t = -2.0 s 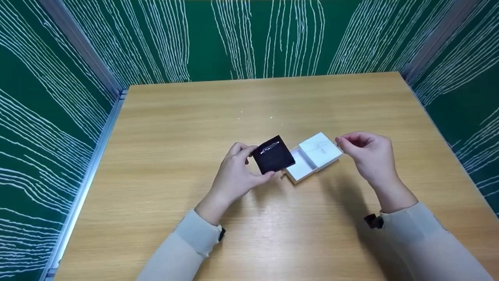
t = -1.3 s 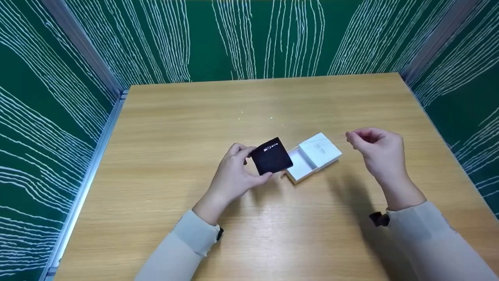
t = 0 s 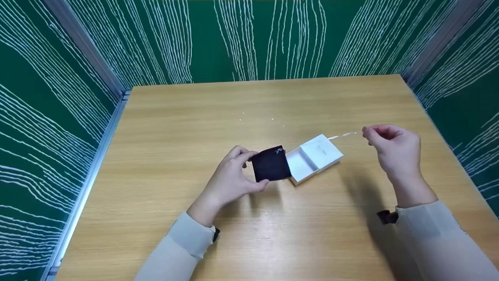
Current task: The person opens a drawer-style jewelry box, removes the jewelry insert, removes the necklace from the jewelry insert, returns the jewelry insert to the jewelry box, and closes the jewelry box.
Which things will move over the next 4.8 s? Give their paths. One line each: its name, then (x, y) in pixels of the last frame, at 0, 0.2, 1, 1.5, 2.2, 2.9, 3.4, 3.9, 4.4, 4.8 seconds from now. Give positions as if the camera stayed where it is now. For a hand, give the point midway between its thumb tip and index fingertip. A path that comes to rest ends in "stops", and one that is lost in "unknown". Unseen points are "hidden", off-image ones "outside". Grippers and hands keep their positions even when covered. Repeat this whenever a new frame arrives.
thin chain necklace: (324, 140) (342, 141) (357, 144) (355, 156) (343, 169) (339, 174) (336, 175) (334, 175) stops
right hand: (375, 127) (378, 125) (388, 119) (389, 127) (372, 148) (363, 160) (356, 162) (352, 165) (347, 171) (345, 175)

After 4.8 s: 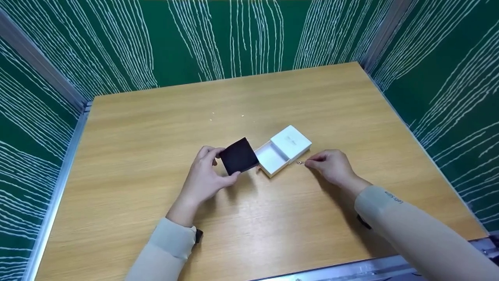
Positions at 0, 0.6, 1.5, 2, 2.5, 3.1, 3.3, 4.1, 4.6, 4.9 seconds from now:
black jewelry insert: (239, 157) (241, 156) (249, 154) (255, 154) (262, 155) (269, 155) (270, 156) stops
left hand: (243, 160) (245, 160) (254, 157) (259, 158) (266, 160) (270, 160) (272, 160) (275, 161) (278, 160) (279, 158)
right hand: (315, 161) (317, 157) (320, 133) (316, 139) stops

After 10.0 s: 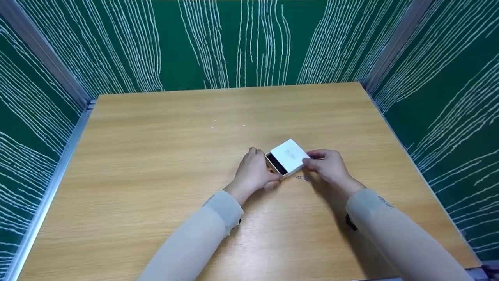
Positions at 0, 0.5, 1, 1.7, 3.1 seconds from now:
white drawer-style jewelry box: (288, 158) (289, 158) (289, 157) (289, 156) (249, 144)
left hand: (283, 166) (284, 165) (286, 164) (290, 161) (250, 150)
right hand: (314, 156) (314, 156) (314, 156) (313, 157) (272, 142)

